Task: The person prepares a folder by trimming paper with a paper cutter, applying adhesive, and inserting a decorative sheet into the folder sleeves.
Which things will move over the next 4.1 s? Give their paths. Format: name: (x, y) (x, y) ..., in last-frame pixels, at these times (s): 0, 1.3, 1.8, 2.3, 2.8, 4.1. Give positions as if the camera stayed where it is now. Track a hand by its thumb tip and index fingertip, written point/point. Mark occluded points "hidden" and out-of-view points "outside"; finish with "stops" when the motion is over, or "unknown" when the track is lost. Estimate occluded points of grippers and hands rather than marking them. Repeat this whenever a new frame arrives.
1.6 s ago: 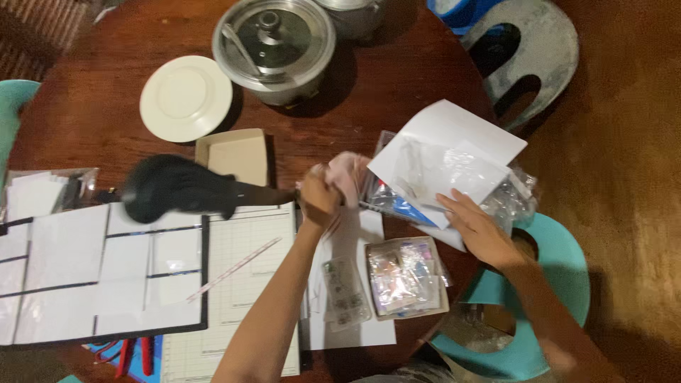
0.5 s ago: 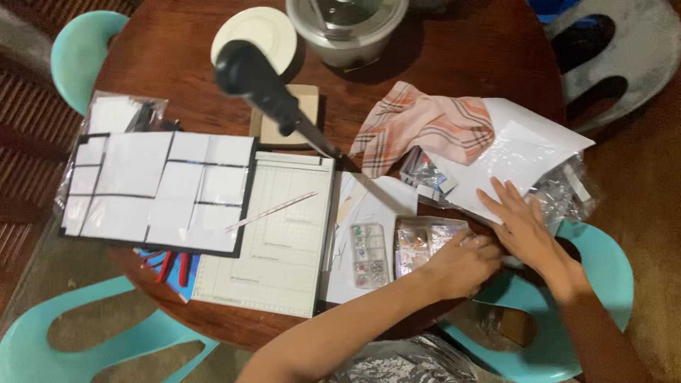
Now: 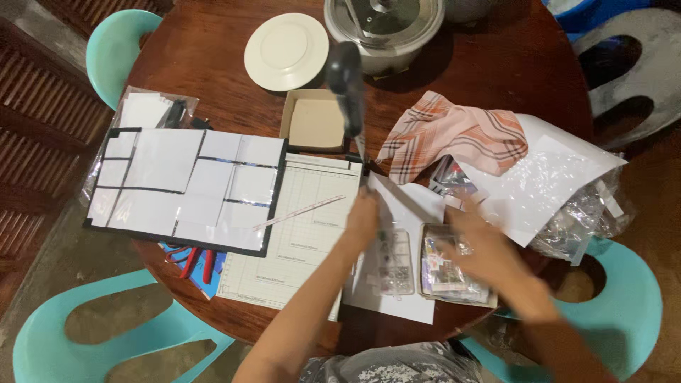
paper cutter blade arm with black handle: (350, 101) (350, 101) (350, 101) (322, 119) (322, 314) (331, 270)
thin printed paper strip: (300, 212) (308, 159) (304, 165) (299, 165) (295, 169) (292, 167)
small cardboard box of photos: (455, 266) (438, 260) stops
clear plastic bead case: (395, 261) (381, 262) (385, 275) stops
left hand: (370, 213)/(376, 194) (345, 199)/(344, 175) stops
right hand: (438, 246)/(445, 208) (370, 238)/(370, 237) (372, 189)/(373, 177) (348, 114)/(330, 107) (330, 334)/(337, 328) (328, 338)/(355, 302)

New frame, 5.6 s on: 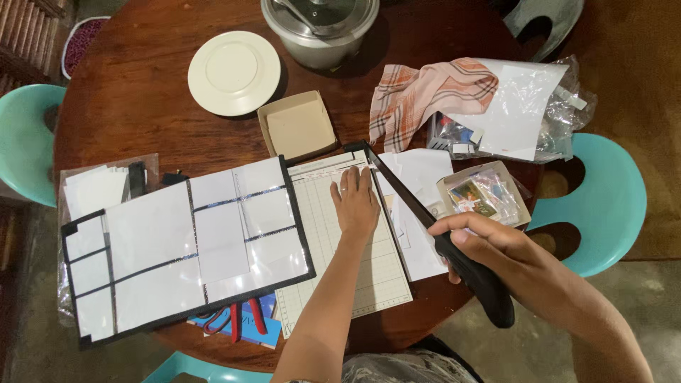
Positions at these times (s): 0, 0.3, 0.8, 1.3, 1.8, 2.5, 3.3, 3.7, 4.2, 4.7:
paper cutter blade arm with black handle: (442, 239) (442, 240) (430, 286) (434, 68) (415, 42) stops
thin printed paper strip: (331, 171) (332, 172) (331, 172) (331, 202) (414, 209) (571, 147) (557, 149) (561, 148) (557, 143) (557, 143)
left hand: (369, 192)/(365, 168) (369, 190)/(364, 167) (370, 190)/(364, 167) (365, 198)/(365, 193) (412, 208)/(413, 204) (490, 138)/(490, 117) (413, 182)/(407, 171) (401, 179)/(381, 157) (397, 178)/(374, 156) (397, 176)/(376, 155)
right hand: (459, 232)/(441, 238) (460, 231)/(438, 235) (441, 319)/(436, 309) (520, 73)/(435, 82) (431, 227)/(424, 204) (577, 139)/(572, 133) (562, 158)/(557, 137) (577, 148)/(578, 144) (371, 160)/(369, 147) (373, 150)/(371, 145)

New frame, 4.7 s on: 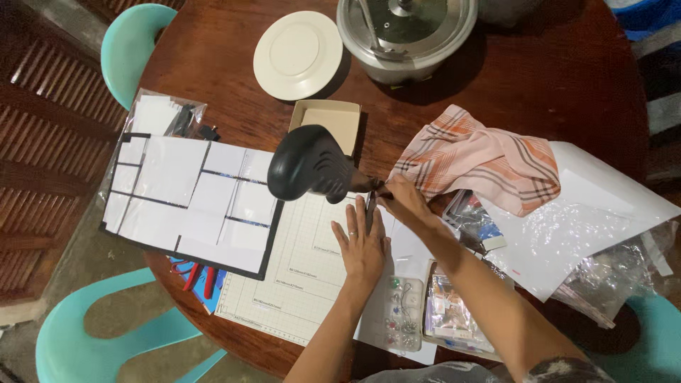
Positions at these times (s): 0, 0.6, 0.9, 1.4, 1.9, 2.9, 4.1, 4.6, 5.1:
black-edged folder with clear sleeves: (194, 202) (194, 202) (194, 202) (192, 210) (184, 218) (349, 290) (321, 292) stops
small white label with red print: hidden (369, 238) (333, 262) (334, 245) (292, 242) hidden (262, 314) (253, 316) (250, 319)
left hand: (385, 240)/(374, 209) (357, 230)/(367, 241) (323, 260)/(331, 272) (189, 271)/(196, 272) (109, 231)/(116, 227) (373, 259)/(371, 251) (246, 316)/(256, 314) stops
right hand: (378, 201)/(380, 194) (374, 232)/(370, 233) (335, 261)/(334, 257) (332, 246)/(332, 238) (290, 242)/(296, 232) outside/(514, 370) (272, 311)/(278, 299) (258, 328)/(257, 313) (253, 329)/(250, 316)

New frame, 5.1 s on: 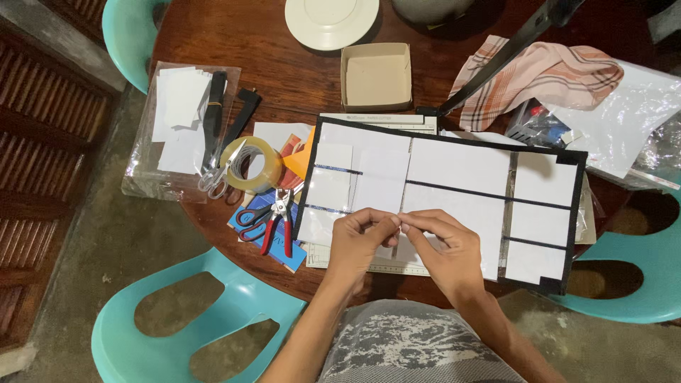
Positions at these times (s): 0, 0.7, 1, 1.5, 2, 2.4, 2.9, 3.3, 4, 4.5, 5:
small white label with red print: (400, 222) (395, 222) (397, 220) (398, 221) (380, 224) (369, 235) (338, 200) (334, 197) (336, 198) (331, 196) (330, 197)
left hand: (395, 221)/(399, 223) (391, 226)/(396, 228) (393, 227)/(398, 227) (394, 226)/(399, 224) (370, 228)/(373, 229) (361, 236)/(358, 233) (329, 202)/(327, 190) (328, 181)/(328, 175) (333, 192)/(332, 174) (324, 190)/(300, 159) (324, 199)/(294, 176)
right hand: (408, 230)/(401, 219) (410, 233)/(399, 220) (411, 233)/(401, 222) (408, 232)/(400, 221) (410, 218)/(408, 212) (378, 237)/(375, 235) (355, 218)/(354, 209) (344, 221)/(337, 210) (345, 224)/(339, 208) (348, 224)/(340, 208) (354, 219)/(337, 201)

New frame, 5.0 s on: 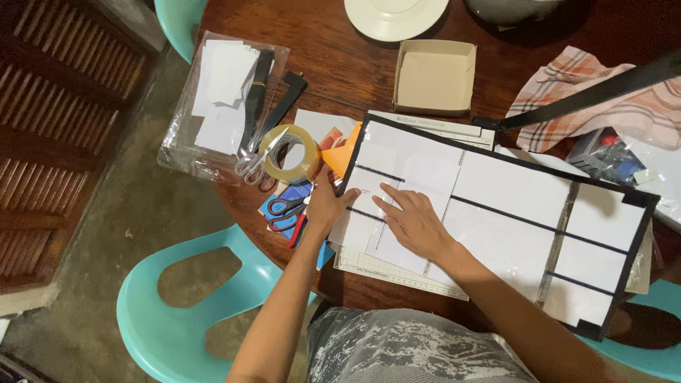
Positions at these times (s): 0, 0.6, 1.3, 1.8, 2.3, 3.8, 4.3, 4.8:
small white label with red print: hidden (430, 223) (435, 230) (467, 222) (465, 228) (485, 232) stops
left hand: (358, 193)/(329, 165) (419, 224)/(422, 219) (430, 222)/(431, 225) (449, 234)/(469, 217) (459, 233)/(460, 215) (482, 234)/(482, 234) stops
right hand: (389, 219)/(374, 198) (462, 241)/(461, 230) (471, 227)/(467, 223) (476, 237)/(467, 222) (475, 232)/(466, 231) (498, 247)/(492, 231) stops

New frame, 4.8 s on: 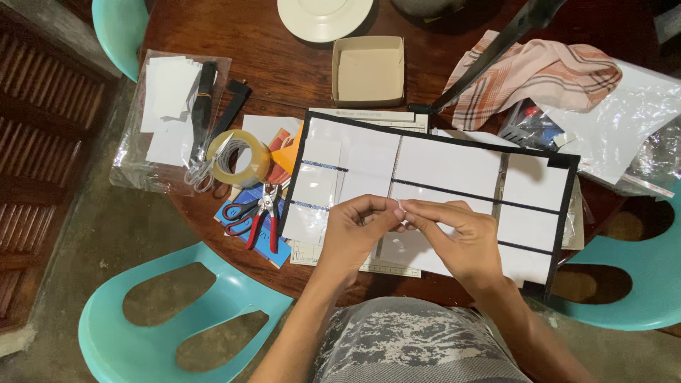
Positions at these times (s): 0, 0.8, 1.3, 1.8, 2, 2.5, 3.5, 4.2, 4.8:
small white label with red print: (401, 206) (390, 228) (357, 233) (333, 187) (323, 156) (325, 152) (322, 151) (327, 149) (331, 148)
left hand: (399, 214)/(403, 210) (385, 226)/(388, 227) (351, 233)/(354, 234) (323, 189)/(326, 192) (315, 157)/(315, 156) (321, 152)/(322, 154) (317, 147)/(314, 152) (324, 164)/(328, 153) (348, 192)/(359, 174)
right hand: (412, 221)/(405, 206) (441, 194)/(436, 179) (363, 241)/(361, 231) (344, 200)/(345, 185) (333, 183)/(333, 161) (335, 186)/(333, 163) (342, 181)/(333, 160) (392, 199)/(388, 192) (393, 227)/(393, 223)

